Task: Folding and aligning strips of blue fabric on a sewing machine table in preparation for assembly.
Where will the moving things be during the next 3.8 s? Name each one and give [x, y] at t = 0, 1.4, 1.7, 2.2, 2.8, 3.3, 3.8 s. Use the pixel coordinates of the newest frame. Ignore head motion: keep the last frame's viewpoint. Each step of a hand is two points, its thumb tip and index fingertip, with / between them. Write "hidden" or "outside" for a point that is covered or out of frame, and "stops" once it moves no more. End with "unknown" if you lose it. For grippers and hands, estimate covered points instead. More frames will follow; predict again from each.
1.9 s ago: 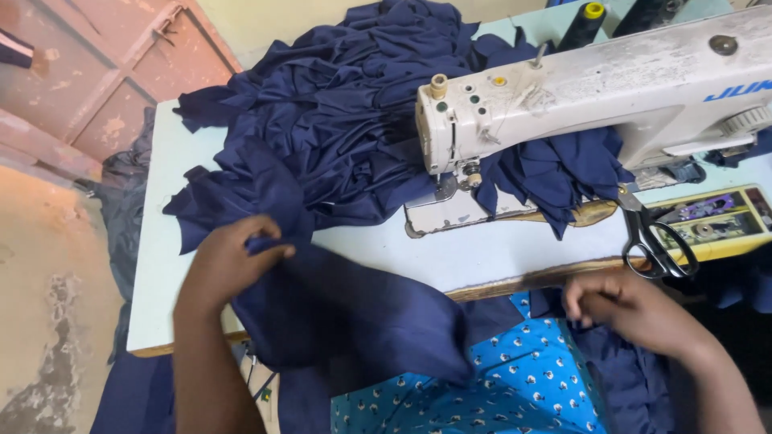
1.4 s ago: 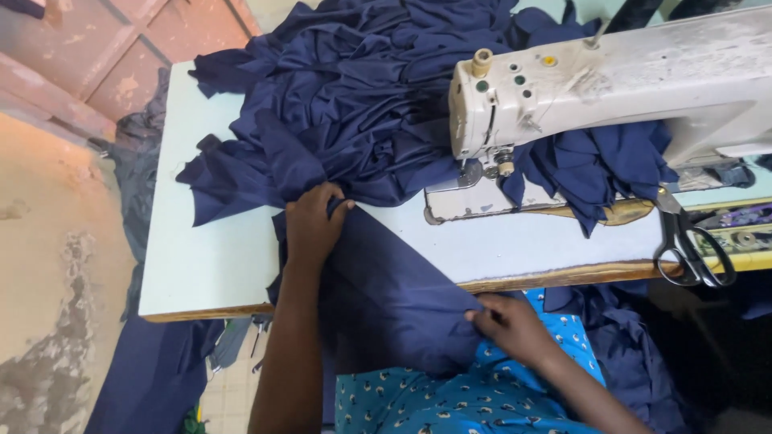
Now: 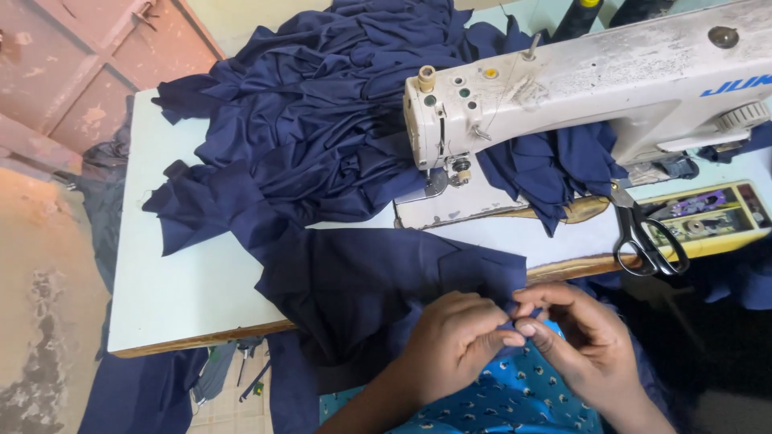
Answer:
large navy fabric panel: [374, 280] [374, 280] [374, 280] [306, 273] [304, 279] [302, 280] [333, 247]
small folded navy fabric piece: [511, 316] [458, 321] [476, 306] [431, 279] [438, 278] [433, 278] [444, 268]
left hand: [520, 335]/[499, 338] [464, 321]/[432, 331] [437, 306]/[436, 310] [370, 231]/[365, 233] [388, 235]/[377, 232] [386, 230]/[379, 227] [421, 208]/[412, 187]
right hand: [525, 330]/[520, 299] [498, 289]/[483, 294] [525, 271]/[529, 286] [467, 249]/[468, 253] [458, 236]/[464, 233] [463, 236]/[466, 232] [492, 245]/[495, 236]

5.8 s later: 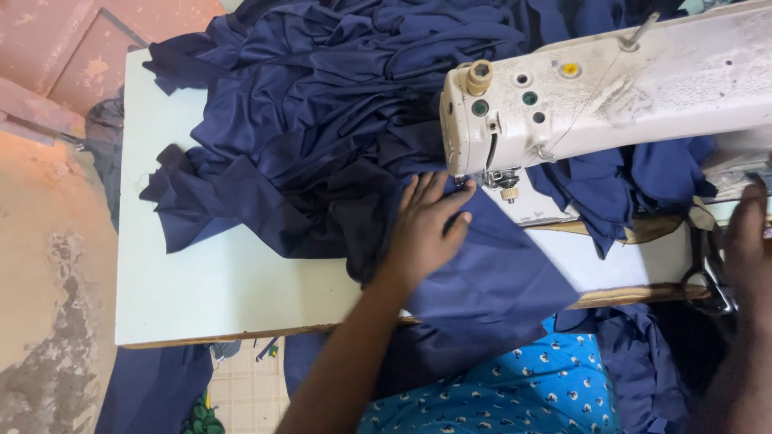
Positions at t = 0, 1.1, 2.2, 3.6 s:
large navy fabric panel: [368, 229] [389, 236] [377, 206] [353, 183]
small folded navy fabric piece: [495, 268] [451, 301] [446, 235] [426, 148]
left hand: [466, 217]/[474, 184] [456, 260]/[470, 257] [445, 204]/[464, 196] [448, 183]/[452, 185]
right hand: [755, 184]/[740, 197] [471, 337]/[479, 291] [470, 253]/[464, 225] [753, 188]/outside

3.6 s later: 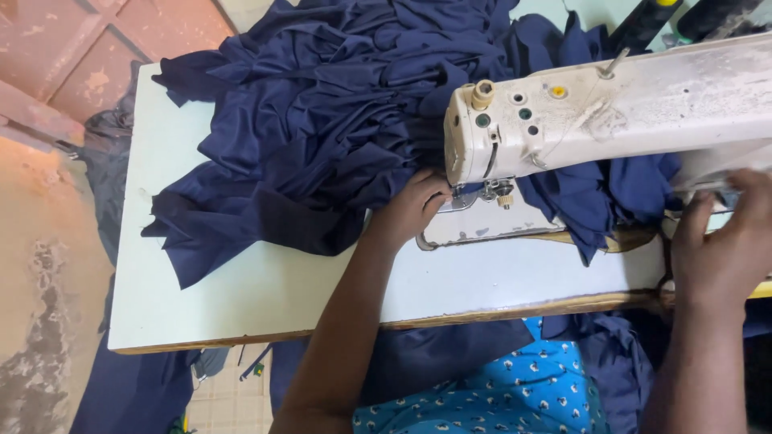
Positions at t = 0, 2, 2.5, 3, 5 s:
small navy fabric scrap: hidden outside outside [496, 58] outside
left hand: [445, 195]/[448, 197] [425, 57]/[424, 72] [507, 8]/[498, 28] [350, 116]/[440, 99] [431, 388]/[443, 370]

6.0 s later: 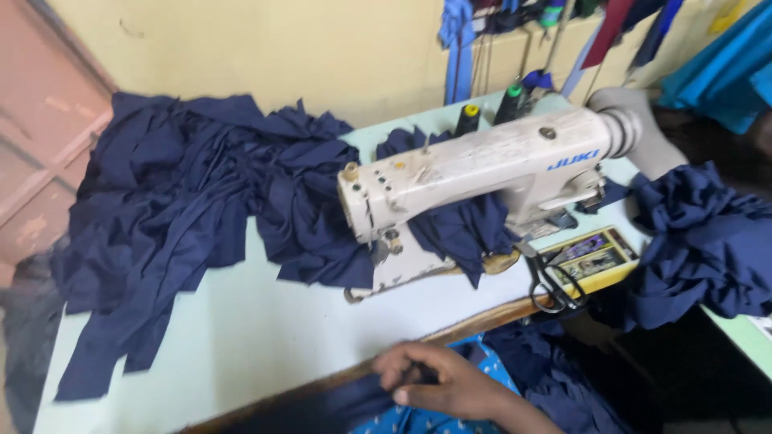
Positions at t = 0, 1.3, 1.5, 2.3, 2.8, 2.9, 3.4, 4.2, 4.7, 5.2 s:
long navy fabric panel: [332, 404] [352, 356] [353, 364] [321, 361] [304, 371] [320, 361] [344, 419] [312, 347] [368, 310] [335, 287]
small folded navy fabric piece: hidden hidden hidden hidden hidden hidden hidden hidden [470, 250] [457, 273]
right hand: [392, 394]/[374, 364] outside/[469, 432] [459, 391]/[451, 372] [382, 350]/[361, 347] [347, 328]/[349, 319] [383, 317]/[386, 310] [443, 296]/[434, 290] [363, 427]/outside [481, 272]/[475, 260] [457, 304]/[456, 301]

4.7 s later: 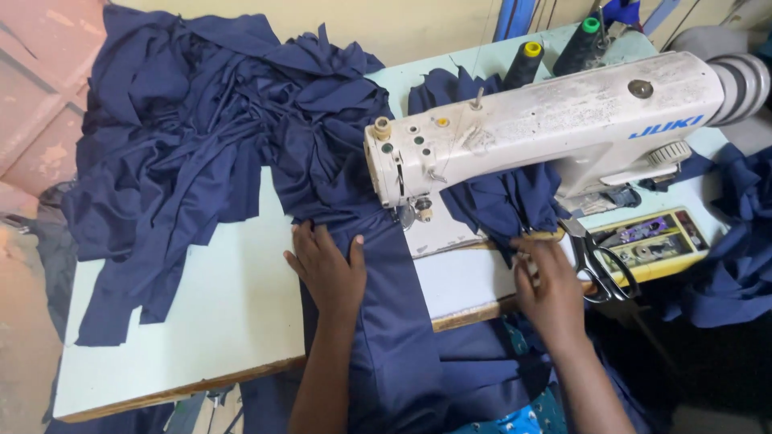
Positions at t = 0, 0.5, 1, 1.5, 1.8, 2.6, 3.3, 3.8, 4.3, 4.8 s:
long navy fabric panel: [386, 307] [350, 288] [350, 288] [350, 288] [334, 294] [332, 285] [329, 286] [325, 261] [319, 256] [322, 270]
small folded navy fabric piece: [507, 239] [492, 274] [426, 373] [393, 370] [405, 352] [410, 350] [439, 287] [439, 276] [433, 276] [378, 293]
left hand: [356, 240]/[324, 227] [490, 294]/[478, 263] [403, 356]/[420, 325] [376, 320]/[350, 328] [396, 284]/[401, 273] [405, 276]/[417, 263] [415, 264]/[401, 235] [408, 243]/[399, 215] [404, 247]/[400, 216] [372, 246]/[397, 225]
right hand: [516, 266]/[511, 251] [489, 312]/[489, 307] [431, 383]/[434, 341] [416, 378]/[414, 378] [422, 354]/[417, 359] [429, 350]/[441, 364] [468, 260]/[469, 260] [607, 209]/[615, 252] unknown

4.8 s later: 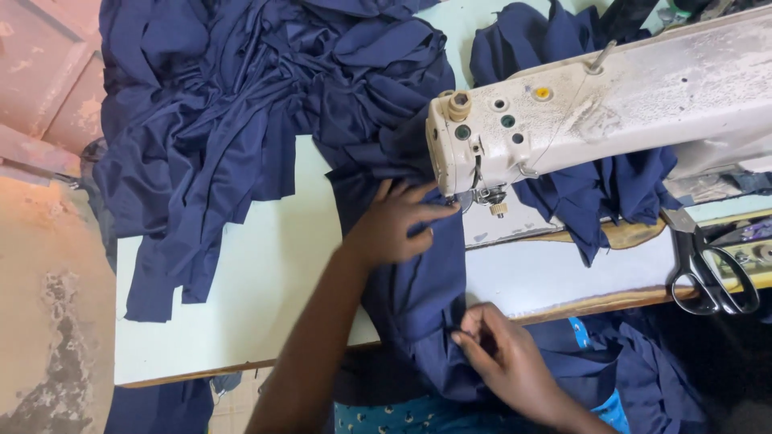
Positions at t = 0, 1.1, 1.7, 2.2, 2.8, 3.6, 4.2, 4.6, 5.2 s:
long navy fabric panel: [374, 271] [387, 251] [374, 237] [425, 256] [432, 278] [313, 234] stops
small folded navy fabric piece: [432, 289] [448, 247] [449, 274] hidden hidden hidden hidden hidden hidden
narrow navy fabric strip: hidden hidden hidden hidden hidden [481, 424] outside outside [357, 416]
left hand: [427, 235]/[456, 211] [471, 288]/[471, 259] [448, 227]/[461, 206] [430, 191]/[448, 202] [419, 202]/[424, 190] [407, 383]/[405, 399] outside outside [188, 402]/[152, 401]
right hand: [459, 337]/[469, 333] [469, 365]/[476, 313] [468, 305]/[462, 271] [743, 194]/outside [745, 228]/[761, 182] outside outside/[488, 408] outside [511, 388]/[496, 340]

